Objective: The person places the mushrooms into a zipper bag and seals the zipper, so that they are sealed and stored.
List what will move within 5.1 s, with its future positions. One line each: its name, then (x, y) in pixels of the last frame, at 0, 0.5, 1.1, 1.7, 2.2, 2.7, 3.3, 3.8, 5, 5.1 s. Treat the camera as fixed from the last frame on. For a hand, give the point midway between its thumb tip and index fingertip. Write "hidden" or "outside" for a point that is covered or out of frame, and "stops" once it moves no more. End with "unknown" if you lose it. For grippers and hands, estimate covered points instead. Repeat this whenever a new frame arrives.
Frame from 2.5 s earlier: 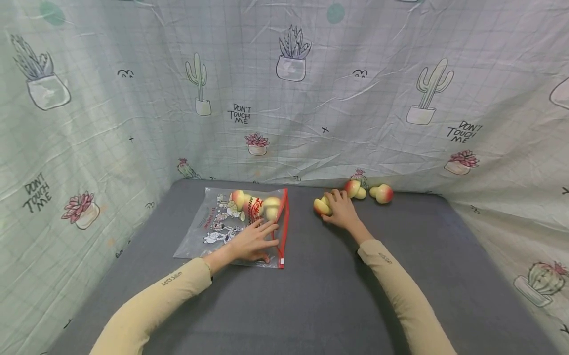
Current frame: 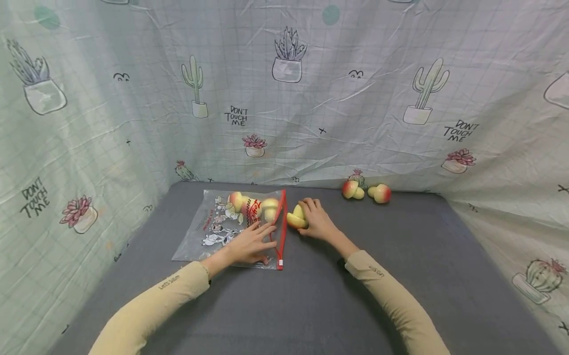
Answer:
yellow and red toy mushroom: (297, 218) (294, 221) (287, 219) (283, 217) (280, 216) stops
right hand: (297, 217) (294, 221) (287, 218) (282, 217) (279, 215) (276, 213) (279, 213) (285, 218) (287, 232) (287, 231)

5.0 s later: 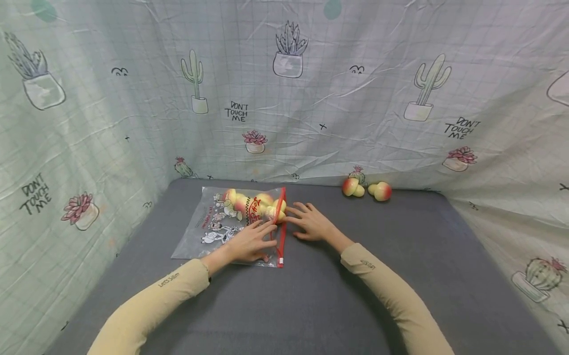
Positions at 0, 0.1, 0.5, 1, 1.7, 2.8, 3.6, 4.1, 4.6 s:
right hand: (286, 227) (285, 227) (283, 226) (282, 224) (286, 213) (278, 213) (290, 210) (312, 203) (328, 199)

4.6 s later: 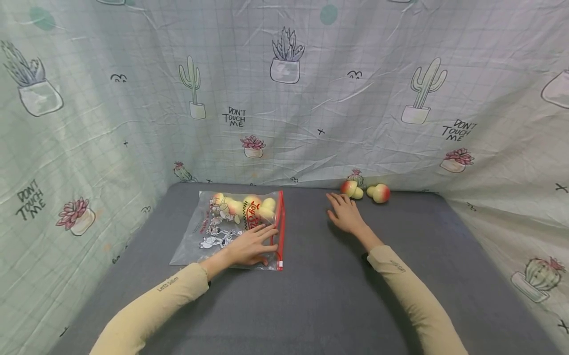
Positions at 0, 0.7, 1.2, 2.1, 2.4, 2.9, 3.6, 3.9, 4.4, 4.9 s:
yellow and red toy mushroom: (351, 190) (351, 190) (350, 190) (350, 189) (351, 190) (351, 195) (351, 196) (351, 197) (347, 197) (334, 203)
right hand: (326, 203) (348, 198) (353, 191) (349, 191) (348, 192) (351, 196) (352, 197) (351, 197) (346, 198) (332, 204)

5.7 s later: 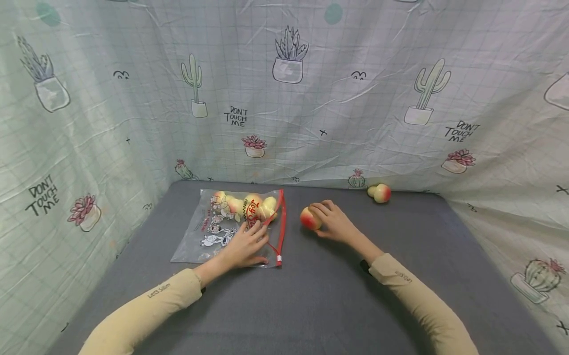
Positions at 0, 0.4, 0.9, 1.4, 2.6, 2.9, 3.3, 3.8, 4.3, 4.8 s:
yellow and red toy mushroom: (311, 218) (300, 223) (292, 227) (284, 229) (278, 236) (278, 237) (277, 236) (277, 236) (276, 233) (275, 232)
right hand: (310, 220) (299, 227) (293, 231) (284, 233) (287, 242) (289, 244) (288, 243) (291, 245) (290, 244) (288, 241)

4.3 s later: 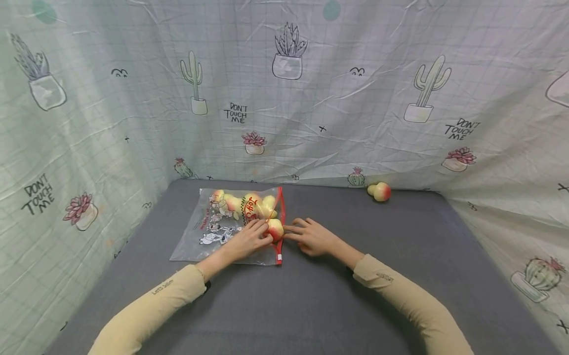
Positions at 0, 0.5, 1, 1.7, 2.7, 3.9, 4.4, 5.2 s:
yellow and red toy mushroom: (274, 230) (273, 228) (270, 227) (267, 225) stops
right hand: (288, 241) (286, 238) (282, 239) (279, 236) (286, 230) (331, 213) (350, 207) (378, 192)

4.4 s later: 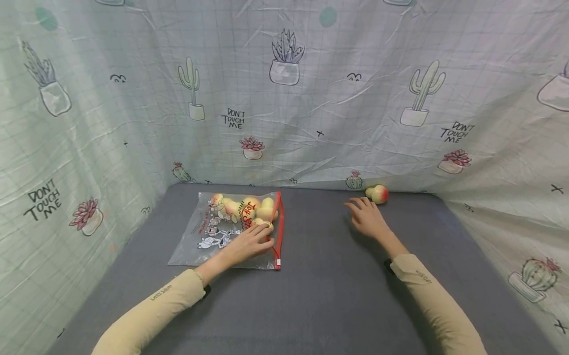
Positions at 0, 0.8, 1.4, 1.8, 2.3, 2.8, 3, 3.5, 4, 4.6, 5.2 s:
yellow and red toy mushroom: (378, 194) (376, 193) (376, 194) (375, 194) (374, 194) (376, 198) (377, 200) (379, 202) (379, 203) (371, 206) (363, 206)
right hand: (347, 210) (375, 195) (377, 194) (376, 194) (374, 195) (375, 199) (375, 201) (377, 202) (377, 202) (367, 207) (360, 207)

